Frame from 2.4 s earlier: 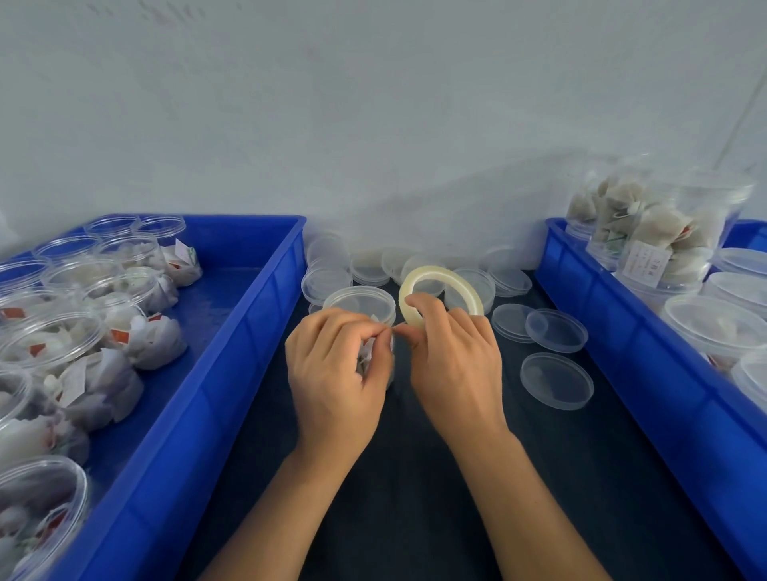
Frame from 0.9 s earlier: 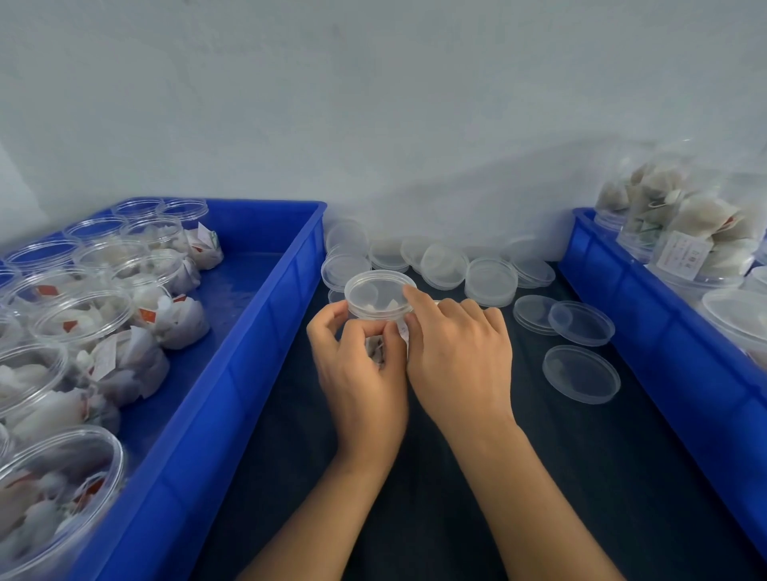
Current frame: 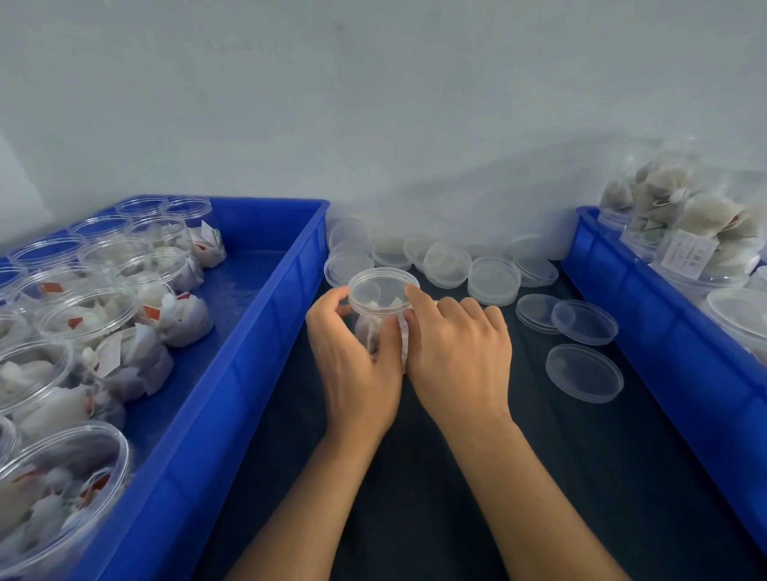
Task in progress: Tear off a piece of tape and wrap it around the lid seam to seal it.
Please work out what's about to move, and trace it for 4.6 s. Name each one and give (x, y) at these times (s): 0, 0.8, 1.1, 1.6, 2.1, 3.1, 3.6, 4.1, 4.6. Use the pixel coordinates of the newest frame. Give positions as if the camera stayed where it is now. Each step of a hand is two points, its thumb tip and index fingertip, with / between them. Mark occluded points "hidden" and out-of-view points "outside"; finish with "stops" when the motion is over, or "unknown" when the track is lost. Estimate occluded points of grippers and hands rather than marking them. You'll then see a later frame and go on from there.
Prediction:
lidded clear plastic cup of tea bags: (382, 321) (388, 340) (393, 343) (394, 343) (391, 332) (388, 348) (390, 353) (399, 336) (393, 335)
roll of clear tape: hidden (452, 310) (454, 312) (460, 321) (460, 323) (459, 328) (459, 332) (464, 331) hidden
left hand: (393, 313)/(353, 290) (394, 309)/(384, 292) (390, 311)/(386, 294) (391, 311)/(378, 280) (409, 315)/(359, 270) (368, 301)/(361, 270) (369, 296)/(365, 274) (423, 317)/(373, 276) (421, 326)/(362, 277)
right hand: (423, 319)/(422, 294) (442, 315)/(430, 286) (441, 314)/(422, 282) (440, 319)/(427, 294) (429, 315)/(423, 294) (431, 321)/(419, 296) (433, 316)/(416, 294) (438, 313)/(424, 294) (443, 312)/(432, 292)

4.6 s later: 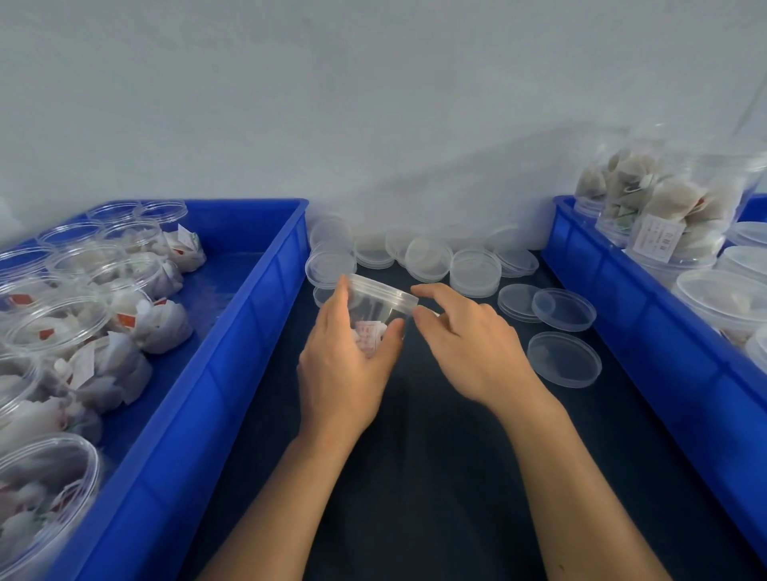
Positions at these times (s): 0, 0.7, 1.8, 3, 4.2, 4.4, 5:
lidded clear plastic cup of tea bags: (373, 331) (371, 333) (367, 338) (361, 338) (357, 331) (355, 332) (365, 340)
left hand: (400, 321)/(340, 274) (391, 317)/(344, 272) (370, 296)/(352, 290) (378, 301)/(345, 278) (375, 297)/(337, 262) (369, 296)/(335, 265) (367, 298)/(346, 271)
right hand: (422, 306)/(411, 286) (414, 309)/(411, 304) (410, 306)/(397, 292) (413, 307)/(402, 290) (404, 309)/(398, 295) (401, 305)/(398, 290) (399, 307)/(405, 294)

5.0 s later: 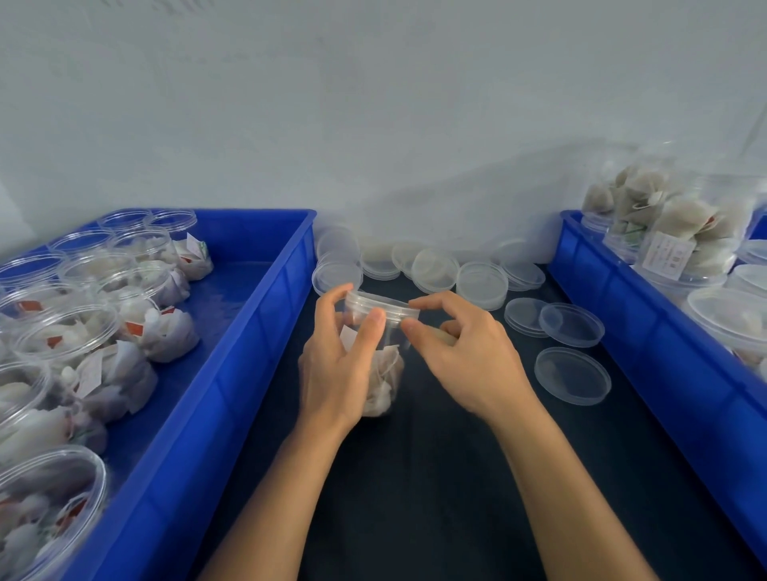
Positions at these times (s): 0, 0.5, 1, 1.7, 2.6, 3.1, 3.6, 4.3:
left hand: (375, 311)/(354, 284) (383, 311)/(350, 285) (373, 310)/(356, 293) (409, 318)/(352, 283) (378, 314)/(375, 305) (408, 322)/(353, 280) (375, 313)/(344, 287) (397, 316)/(346, 280)
right hand: (408, 321)/(413, 308) (434, 323)/(410, 306) (424, 322)/(405, 294) (419, 322)/(408, 306) (419, 325)/(409, 312) (413, 326)/(410, 320) (422, 323)/(407, 307) (413, 319)/(412, 316)

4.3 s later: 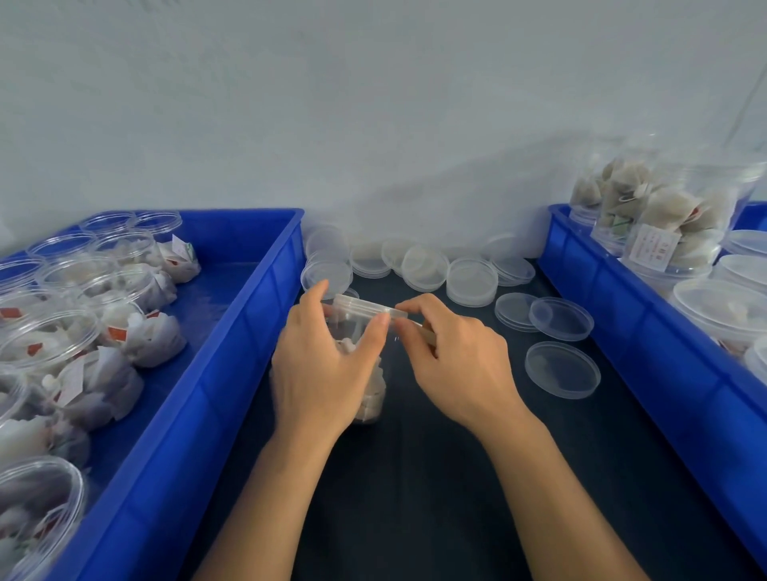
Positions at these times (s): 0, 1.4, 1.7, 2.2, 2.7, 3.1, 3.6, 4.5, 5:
roll of clear tape: (440, 343) (432, 337) (431, 339) hidden hidden hidden hidden (423, 358) (436, 350)
left hand: (384, 315)/(333, 279) (387, 319)/(333, 284) (368, 313)/(337, 289) (357, 319)/(353, 298) (377, 317)/(335, 277) (396, 331)/(348, 289) (369, 328)/(347, 292) (380, 325)/(338, 280) (392, 324)/(341, 295)
right hand: (400, 317)/(400, 314) (402, 323)/(389, 311) (410, 324)/(396, 301) (400, 327)/(393, 318) (402, 327)/(387, 318) (406, 329)/(394, 318) (388, 328)/(387, 318) (394, 326)/(418, 356) (398, 326)/(424, 361)

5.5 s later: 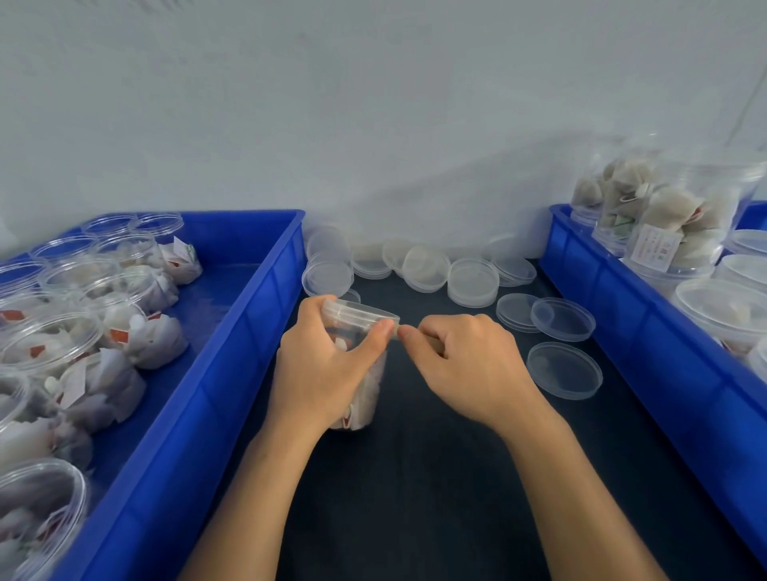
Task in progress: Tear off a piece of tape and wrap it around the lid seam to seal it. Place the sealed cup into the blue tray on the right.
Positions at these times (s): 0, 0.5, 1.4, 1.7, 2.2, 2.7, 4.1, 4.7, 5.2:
lidded clear plastic cup of tea bags: (352, 364) (351, 367) (375, 371) (379, 374) (381, 375) (385, 378) outside outside outside
left hand: (388, 322)/(346, 302) (334, 304)/(372, 332) (361, 312)/(373, 303) (357, 312)/(374, 308) (370, 317)/(376, 302) (377, 320)/(383, 315) outside outside outside
right hand: (404, 325)/(449, 357) (448, 306)/(479, 344) (412, 365)/(449, 382) (406, 362)/(440, 384) (417, 357)/(424, 365) (404, 303)/(389, 310) outside outside outside

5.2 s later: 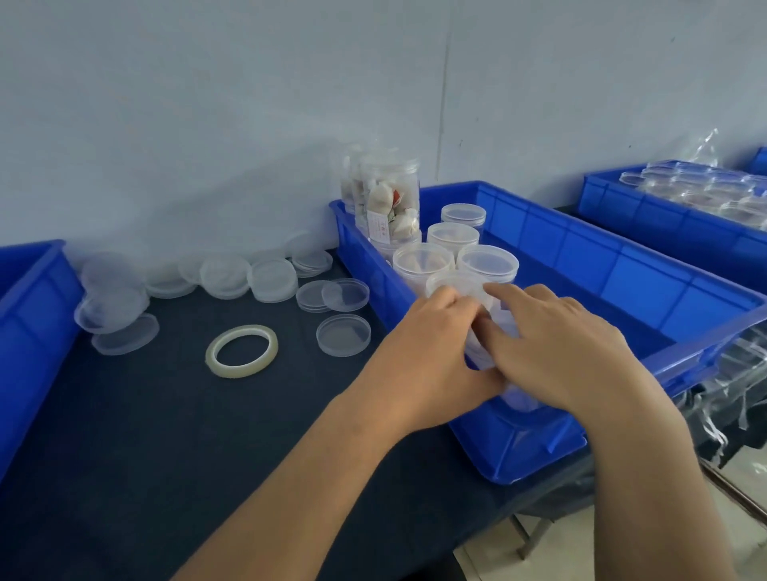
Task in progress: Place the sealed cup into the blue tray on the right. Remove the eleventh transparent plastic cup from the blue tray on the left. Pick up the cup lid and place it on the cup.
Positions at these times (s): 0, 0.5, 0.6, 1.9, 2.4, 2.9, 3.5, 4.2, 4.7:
open clear plastic cup of tea bags: outside outside outside outside outside (73, 329) (103, 358) (103, 356) (118, 354)
translucent round plastic lid: (126, 334) (126, 334) (126, 334) (126, 334) (126, 334) (126, 334) (126, 334) (126, 331) (139, 263)
left hand: (513, 373)/(496, 329) (215, 358)/(243, 338) (182, 386)/(199, 367) unknown
right hand: (485, 314)/(482, 281) (207, 343)/(170, 319) (175, 367)/(160, 356) outside outside (139, 320)/(104, 321) (106, 278)/(97, 281) (161, 327)/(154, 335) (167, 227)/(146, 236)

